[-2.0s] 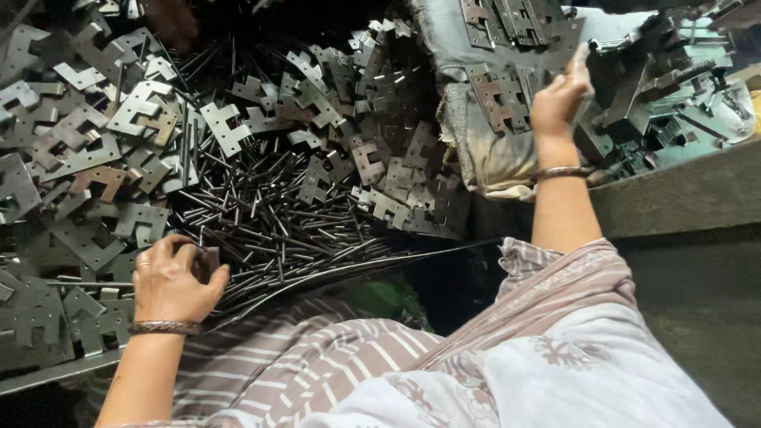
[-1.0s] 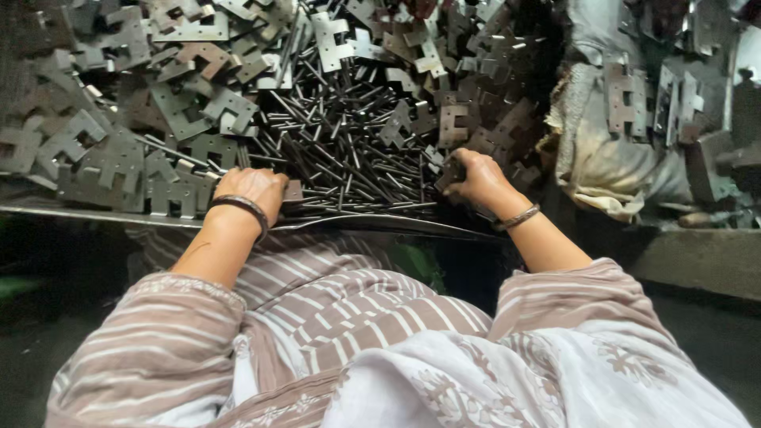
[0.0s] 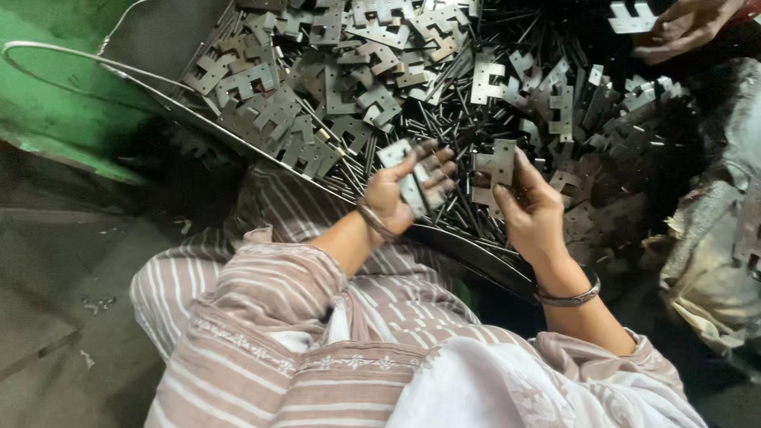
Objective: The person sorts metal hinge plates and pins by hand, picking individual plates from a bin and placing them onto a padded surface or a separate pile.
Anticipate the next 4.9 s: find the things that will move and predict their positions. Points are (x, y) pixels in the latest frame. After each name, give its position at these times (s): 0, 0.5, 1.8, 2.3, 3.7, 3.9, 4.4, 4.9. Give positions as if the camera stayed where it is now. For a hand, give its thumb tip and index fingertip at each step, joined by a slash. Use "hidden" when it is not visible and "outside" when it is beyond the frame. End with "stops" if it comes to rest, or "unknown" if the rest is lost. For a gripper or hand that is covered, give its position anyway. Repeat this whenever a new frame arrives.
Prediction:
notched steel hinge plate: (410, 176) (548, 179) hidden hidden hidden hidden hidden hidden
notched steel hinge plate: (495, 174) (554, 177) hidden hidden hidden hidden hidden hidden
notched steel hinge plate: hidden hidden (343, 82) (420, 170) outside outside hidden hidden
notched steel hinge plate: hidden hidden (555, 227) (628, 199) outside outside hidden hidden
notched steel hinge plate: hidden hidden hidden hidden (308, 164) (305, 162) (425, 168) (425, 165)
notched steel hinge plate: hidden hidden hidden hidden hidden hidden (562, 238) (581, 232)
left hand: (411, 150)/(431, 146) (350, 165)/(340, 152) (351, 37)/(369, 53) (410, 172)/(413, 170) (310, 174)/(317, 149) (305, 158)/(302, 141) (431, 169)/(430, 158) (436, 163)/(433, 157)
right hand: (491, 190)/(505, 146) (564, 200)/(555, 170) (560, 241)/(553, 212) (626, 214)/(605, 171) outside outside (572, 254)/(567, 217) (582, 249)/(584, 242)

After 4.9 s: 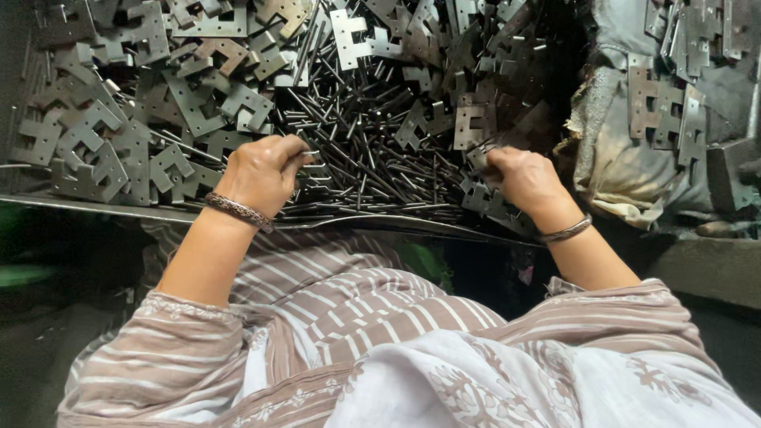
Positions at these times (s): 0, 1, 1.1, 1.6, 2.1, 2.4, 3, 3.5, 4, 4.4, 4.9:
notched steel hinge plate: (297, 160) (358, 127) (336, 109) (355, 161) (655, 73) (727, 119) hidden hidden hidden hidden hidden
notched steel hinge plate: (485, 158) (454, 146) (456, 142) (363, 166) (657, 74) (727, 119) hidden hidden hidden hidden hidden
notched steel hinge plate: hidden (224, 165) (224, 165) (224, 165) (265, 157) (266, 160) (265, 143) (306, 157) (266, 166) (311, 158) (636, 91)
notched steel hinge plate: hidden hidden hidden hidden hidden hidden hidden (474, 158) (447, 125) (344, 169) (596, 99)
left hand: (307, 154)/(302, 150) (361, 138)/(350, 128) (346, 126)/(339, 116) (323, 129)/(359, 130) (269, 166)/(222, 150) (270, 171)/(216, 138) (235, 135)/(234, 112) (336, 170)/(321, 158) (288, 127)/(297, 122) (338, 135)/(348, 146) (264, 142)/(256, 104)
right hand: (491, 173)/(491, 166) (460, 162)/(467, 124) (464, 155)/(470, 121) (378, 198)/(368, 150) (651, 104)/(679, 63) (706, 131)/(744, 103) (472, 171)/(485, 147) (476, 168)/(473, 151) (445, 124)/(431, 89) (362, 189)/(341, 158) (596, 122)/(618, 79)

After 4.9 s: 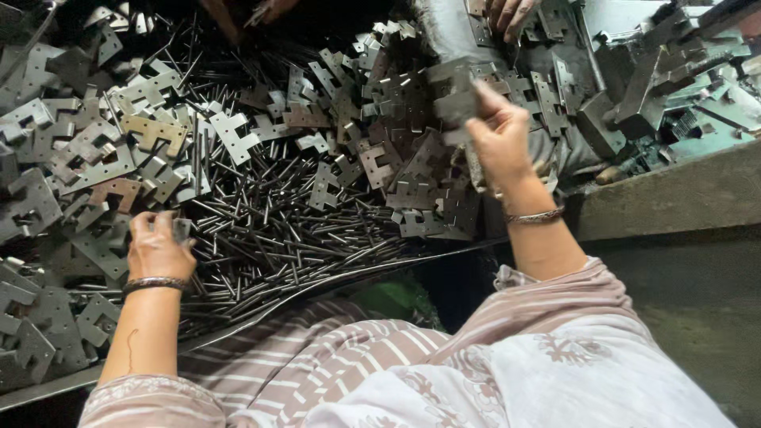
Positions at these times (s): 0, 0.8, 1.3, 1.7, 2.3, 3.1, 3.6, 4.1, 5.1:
notched steel hinge plate: (454, 101) (462, 92) (489, 61) hidden hidden hidden hidden hidden hidden
notched steel hinge plate: (457, 101) (460, 93) (490, 62) hidden hidden hidden hidden hidden hidden
notched steel hinge plate: hidden (119, 259) outside (135, 275) (207, 294) (200, 281) (231, 244) (389, 112) (522, 71)
notched steel hinge plate: hidden hidden hidden hidden (390, 180) (335, 183) (236, 238) (391, 112) (522, 71)
left hand: (192, 243)/(171, 212) (120, 273)/(118, 261) (60, 324)/(23, 304) (157, 284)/(170, 257) (199, 291)/(213, 285) (224, 250)/(224, 226) (257, 252)/(239, 229) (145, 336)/(101, 299) (244, 276)/(236, 260)
right hand: (466, 119)/(465, 79) (474, 132)/(469, 81) (505, 103)/(509, 54) (470, 103)/(458, 75) (410, 201)/(383, 177) (332, 182)/(312, 152) (270, 241)/(246, 216) (407, 131)/(404, 97) (373, 182)/(365, 157)

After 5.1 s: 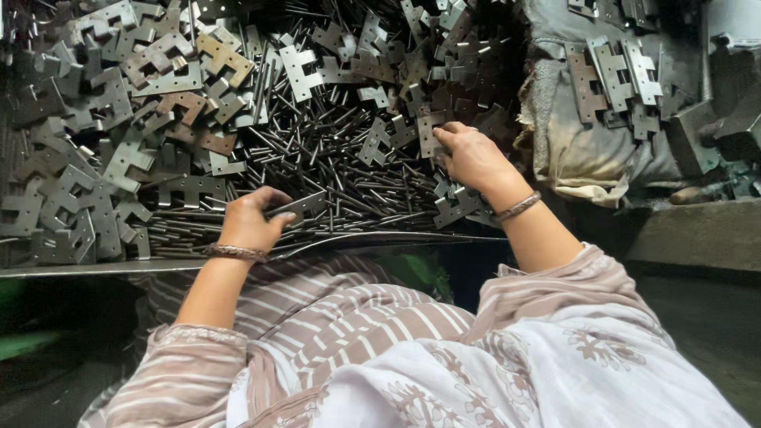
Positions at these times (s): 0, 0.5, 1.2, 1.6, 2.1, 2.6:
notched steel hinge plate: (297, 209) (145, 181) (207, 174) (130, 201) (291, 207) (328, 193)
notched steel hinge plate: hidden hidden hidden (423, 174) (360, 164) (335, 185)
left hand: (293, 217)/(288, 199) (172, 196)/(135, 143) (221, 180)/(211, 175) (124, 174)/(126, 166) (293, 188)/(304, 161) (276, 205)/(315, 179)
right hand: (437, 156)/(436, 129) (434, 145)/(451, 107) (416, 191)/(422, 153) (430, 191)/(414, 155) (366, 177)/(361, 141) (366, 198)/(347, 168)

